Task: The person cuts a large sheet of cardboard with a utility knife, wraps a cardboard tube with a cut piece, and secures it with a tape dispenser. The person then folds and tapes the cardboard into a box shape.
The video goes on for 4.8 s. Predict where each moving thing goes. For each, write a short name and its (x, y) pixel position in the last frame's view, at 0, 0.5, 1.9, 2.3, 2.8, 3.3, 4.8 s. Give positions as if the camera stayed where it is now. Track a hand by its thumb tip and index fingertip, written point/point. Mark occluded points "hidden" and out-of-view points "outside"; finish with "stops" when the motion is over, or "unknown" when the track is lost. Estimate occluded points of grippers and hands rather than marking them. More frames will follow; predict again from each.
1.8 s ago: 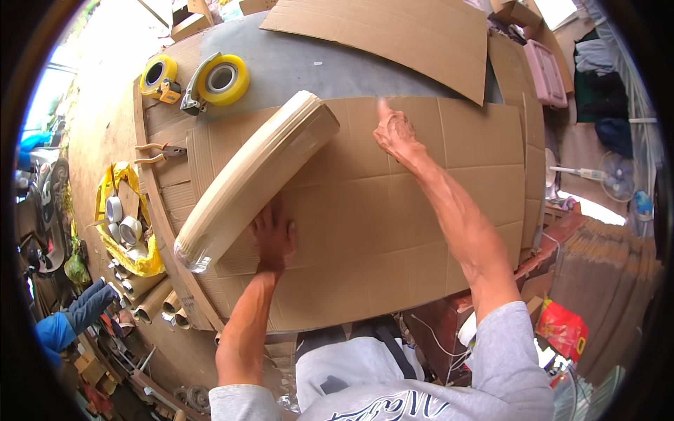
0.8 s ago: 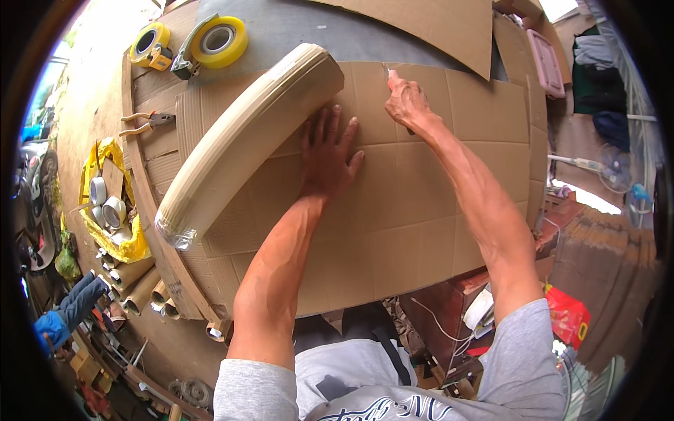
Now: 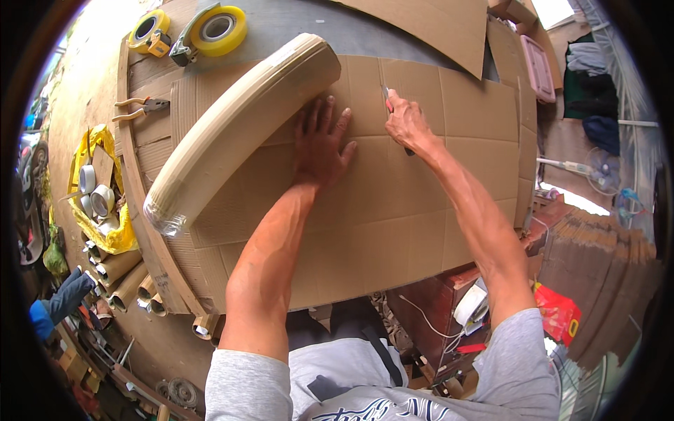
red and black utility knife: (390, 102) (393, 120) (393, 164) (395, 177) (394, 175) (390, 168) (394, 225)
right hand: (393, 112)/(394, 107) (401, 133)/(398, 112) (400, 189)/(402, 158) (404, 193)/(405, 164) (401, 188)/(401, 163) (395, 194)/(397, 166) (400, 246)/(400, 221)

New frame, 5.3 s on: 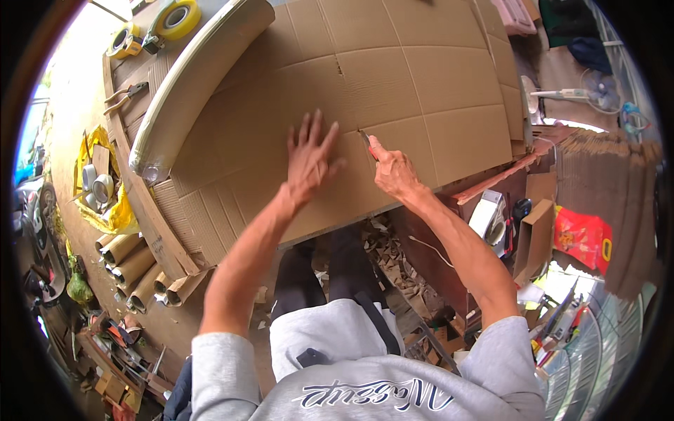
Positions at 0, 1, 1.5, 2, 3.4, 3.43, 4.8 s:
red and black utility knife: (372, 148) (367, 143) (370, 152) (382, 160) (375, 169) (376, 171) (387, 213)
right hand: (382, 164)/(375, 138) (376, 163)/(373, 137) (380, 173)/(376, 149) (389, 172)/(384, 146) (386, 190)/(382, 169) (387, 192)/(383, 170) (397, 248)/(396, 229)

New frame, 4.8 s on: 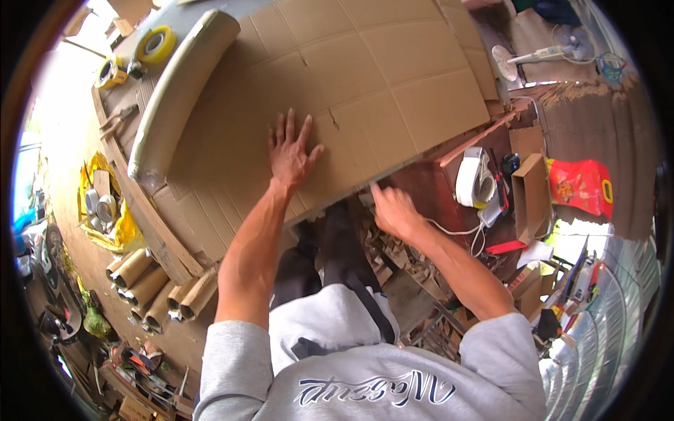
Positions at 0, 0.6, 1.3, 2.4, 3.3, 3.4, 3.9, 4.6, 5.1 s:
large creased cardboard sheet: (311, 97) (311, 97) (311, 97) (327, 97) (313, 87) (329, 83) (340, 69) (357, 71) (345, 79)
red and black utility knife: (374, 189) (408, 190) (507, 178) hidden hidden hidden hidden hidden hidden
cardboard tube with taped end: (177, 93) (177, 93) (177, 93) (177, 93) (104, 114) (83, 157) (119, 204) (107, 262) (119, 251)
left hand: (321, 150)/(311, 121) (309, 155)/(301, 121) (303, 183)/(282, 145) (257, 181)/(226, 155) (134, 146)/(96, 149) (128, 163)/(95, 175) (189, 187)/(168, 198) (160, 208)/(127, 182) (151, 196)/(142, 185)
right hand: (389, 222)/(386, 204) (398, 196)/(400, 201) (497, 184)/(505, 178) (457, 93)/(458, 93) (515, 75)/(528, 85) (527, 73)/(537, 85) (550, 70)/(557, 88) (560, 93)/(564, 109) (568, 82)/(575, 101)

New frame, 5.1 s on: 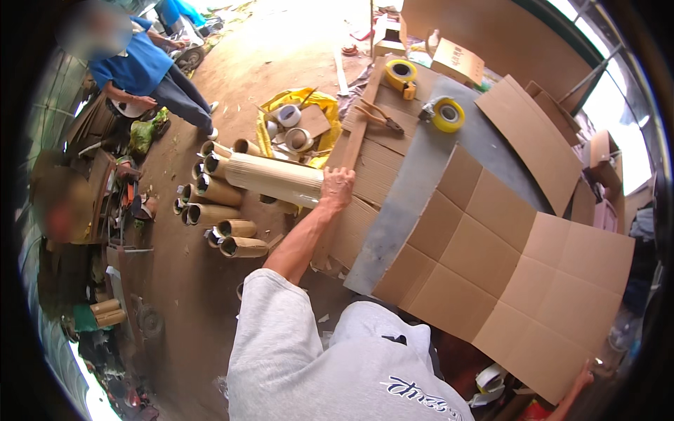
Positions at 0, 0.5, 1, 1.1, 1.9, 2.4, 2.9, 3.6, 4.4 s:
large creased cardboard sheet: (505, 274) (506, 270) (504, 265) (503, 266) (539, 265) (546, 239) (484, 221) (495, 206) (510, 211)
red and black utility knife: hidden hidden hidden hidden (590, 395) (584, 361) (562, 305) (549, 320) (537, 305)
cardboard tube with taped end: (282, 179) (283, 181) (360, 143) (373, 144) (401, 152) hidden hidden hidden hidden
left hand: (345, 188)/(348, 174) (332, 180)/(292, 203) (363, 206)/(327, 173) (367, 204)/(334, 168) (548, 179)/(542, 163) (621, 193)/(608, 187) (591, 197)/(587, 188) (631, 210)/(633, 207) (629, 255)/(636, 257)
right hand: (589, 358)/(583, 372) (597, 338)/(592, 351) (593, 341)/(589, 351) (591, 343)/(587, 352) (593, 380)/(585, 393) (594, 331)/(592, 334) (562, 298)/(563, 292) (541, 326)/(548, 322) (520, 327)/(534, 316)

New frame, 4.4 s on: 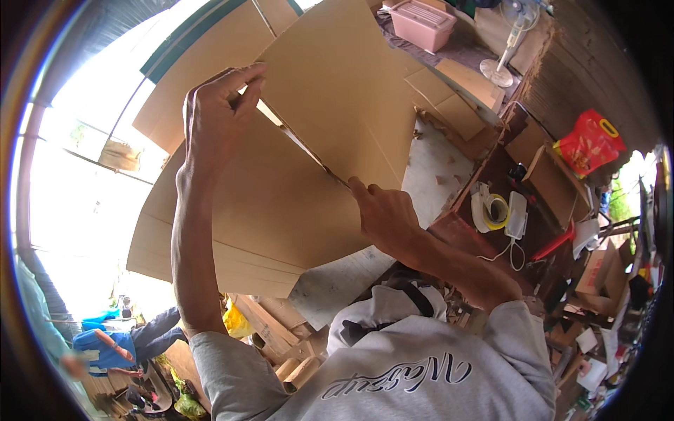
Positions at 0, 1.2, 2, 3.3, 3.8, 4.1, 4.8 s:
large creased cardboard sheet: (295, 168) (293, 189) (282, 194) (281, 202) (277, 215) (270, 221) (267, 236)
red and black utility knife: (348, 186) (385, 231) (367, 227) (375, 237) (384, 248) (376, 240) (376, 240)
left hand: (256, 83)/(264, 64) (257, 96)/(263, 74) (250, 107)/(251, 86) (243, 110)/(249, 85) (241, 111)/(246, 87) (238, 116)/(243, 95) (242, 126)/(252, 101)
right hand: (369, 211)/(361, 190) (395, 249)/(393, 240) (377, 244)/(374, 234) (384, 252)/(383, 245) (392, 258)/(391, 247) (383, 254)/(382, 245) (383, 249)/(384, 244)

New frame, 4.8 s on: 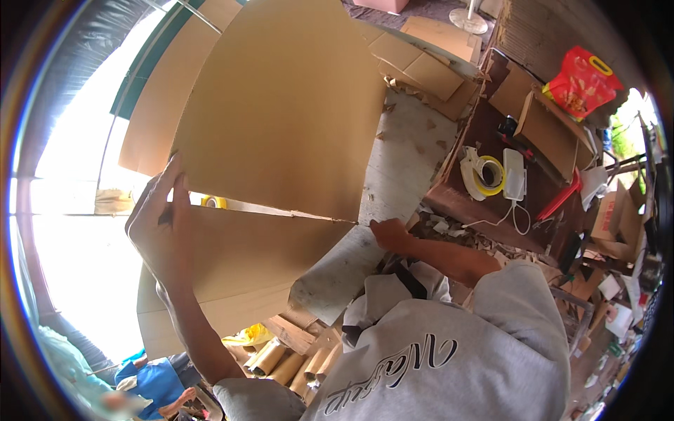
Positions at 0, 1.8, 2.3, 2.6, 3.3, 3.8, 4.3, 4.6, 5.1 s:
large creased cardboard sheet: (247, 258) (259, 248) (311, 180) (318, 176) (322, 208) (321, 210) (326, 202) (333, 195) (343, 200)
cut-off cardboard piece: hidden (376, 108) (379, 94) stops
red and black utility knife: (369, 225) (416, 183) (422, 194) (419, 190) (417, 157) (500, 141) hidden hidden hidden
cardboard tube with taped end: hidden hidden (231, 270) (231, 270) (231, 270) (231, 270) (231, 270) (230, 271) (215, 272)
left hand: (174, 180)/(173, 154) (173, 131)/(172, 131) (305, 207)/(298, 193) (320, 282)/(304, 279) (317, 301)/(323, 299) (326, 301)/(329, 302) (297, 303)/(290, 319) (267, 276)/(243, 297) (259, 295)/(231, 290)
right hand: (378, 233)/(378, 228) (414, 160)/(417, 163) (410, 190)/(412, 191) (408, 194)/(414, 192) (415, 167)/(422, 164) (503, 157)/(502, 143) (414, 188)/(410, 180) (417, 208)/(418, 199) (405, 221)/(408, 219)

